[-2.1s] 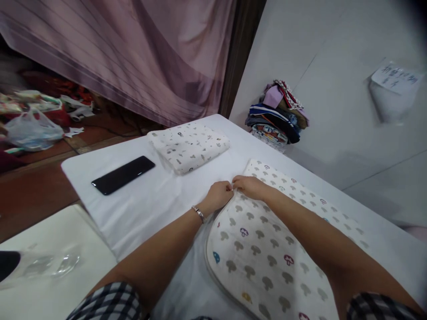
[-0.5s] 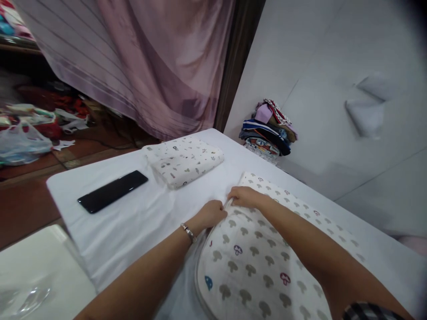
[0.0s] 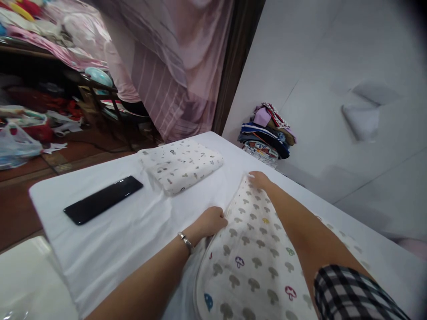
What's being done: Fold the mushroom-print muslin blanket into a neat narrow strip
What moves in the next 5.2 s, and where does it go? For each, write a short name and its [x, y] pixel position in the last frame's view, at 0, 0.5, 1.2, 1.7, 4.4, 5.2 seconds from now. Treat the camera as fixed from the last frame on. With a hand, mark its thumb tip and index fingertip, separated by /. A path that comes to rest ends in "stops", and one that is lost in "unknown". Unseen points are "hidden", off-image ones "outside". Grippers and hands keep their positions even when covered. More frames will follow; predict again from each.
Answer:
mushroom-print muslin blanket: [284, 247] [280, 247] [277, 246] [298, 243] [282, 257] [297, 276]
left hand: [223, 223]/[223, 225] [224, 221]/[223, 223] [222, 220]/[221, 219] [222, 219]/[221, 219] [225, 213]/[220, 216] [228, 222]/[221, 230]
right hand: [250, 179]/[247, 175] [249, 176]/[248, 176] [249, 176]/[249, 174] [237, 189]/[241, 182] [353, 278]/[358, 270] outside

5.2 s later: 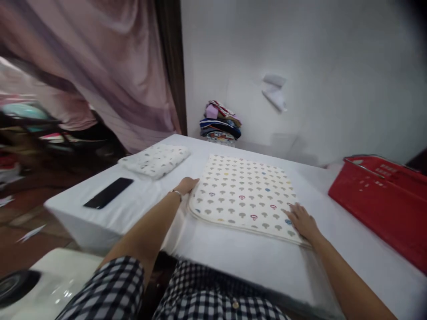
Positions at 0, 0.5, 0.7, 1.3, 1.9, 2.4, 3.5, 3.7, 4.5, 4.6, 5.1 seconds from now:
mushroom-print muslin blanket: [244, 191] [251, 191] [251, 192] stops
left hand: [199, 181]/[196, 186] [198, 192]/[197, 192] [199, 192]/[196, 193] [192, 208]/[194, 215] [192, 213]/[192, 215] [190, 214]/[191, 216] [190, 215]/[192, 217] [192, 214]/[193, 216] [189, 214]/[189, 216] [189, 215]/[189, 216] [194, 206]/[191, 215]
right hand: [289, 211]/[290, 205] [302, 233]/[298, 227] [301, 232]/[299, 223] [203, 212]/[200, 211] [195, 212]/[194, 215] [193, 213]/[193, 216] [193, 215]/[192, 215] [194, 212]/[193, 213] [195, 213]/[193, 212] [195, 213]/[192, 213] [193, 216]/[193, 207]

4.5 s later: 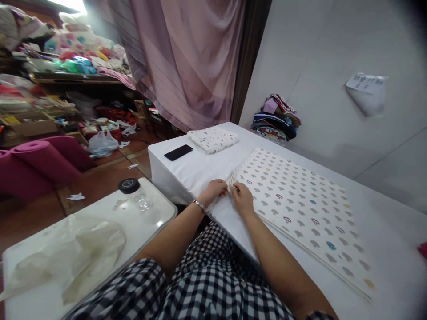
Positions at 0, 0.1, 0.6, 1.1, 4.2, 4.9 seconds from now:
mushroom-print muslin blanket: [294, 195] [295, 195] [295, 195] [293, 192] [286, 186] [276, 192]
left hand: [227, 188]/[227, 189] [227, 188]/[227, 189] [233, 182]/[228, 189] [228, 185]/[225, 190] [258, 168]/[257, 160] [261, 150]/[259, 147]
right hand: [233, 188]/[230, 187] [232, 189]/[230, 188] [230, 191]/[231, 184] [250, 218]/[247, 202] [306, 219]/[306, 203] [332, 185]/[332, 184]

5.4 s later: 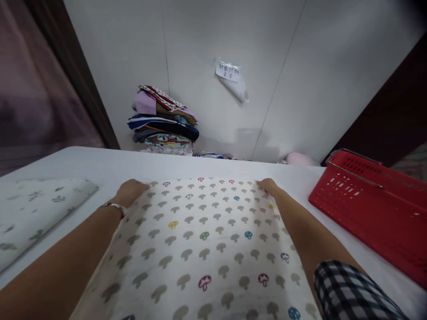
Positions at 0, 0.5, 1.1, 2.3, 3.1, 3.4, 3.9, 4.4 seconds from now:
mushroom-print muslin blanket: [206, 240] [208, 241] [208, 243] [213, 241] [214, 253] [212, 258] [216, 290] [215, 286]
right hand: [257, 182]/[260, 187] [259, 180]/[260, 178] [256, 180]/[254, 176] [257, 203]/[257, 195] [289, 262]/[284, 240] [303, 281]/[292, 255] outside outside

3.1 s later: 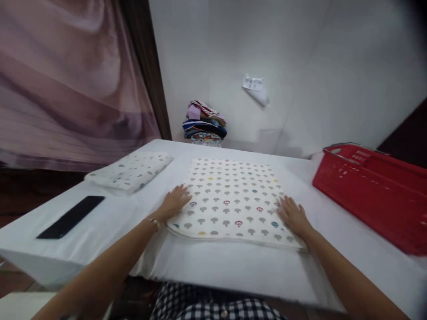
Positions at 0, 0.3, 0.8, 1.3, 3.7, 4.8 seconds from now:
left hand: [188, 200]/[189, 191] [184, 207]/[187, 199] [169, 243]/[174, 227] [171, 237]/[176, 229] [168, 235]/[172, 238] [173, 203]/[178, 202]
right hand: [280, 210]/[280, 201] [284, 216]/[283, 207] [318, 253]/[309, 244] [313, 252]/[302, 244] unknown

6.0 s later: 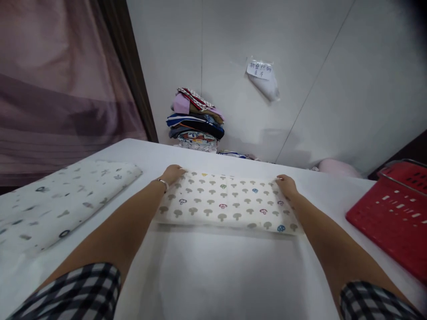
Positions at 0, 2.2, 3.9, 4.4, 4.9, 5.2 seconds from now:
mushroom-print muslin blanket: [228, 202] outside [232, 318] [220, 237] [217, 231] [218, 237]
left hand: [184, 172]/[184, 173] [153, 285]/[144, 250] [173, 239]/[159, 245] [170, 228]/[161, 235] [163, 236]/[159, 240] [162, 254]/[161, 250]
right hand: [279, 179]/[278, 176] [311, 307]/[305, 261] [313, 264]/[307, 264] [259, 161]/[263, 153] [265, 206]/[274, 199] [235, 243]/[254, 216]

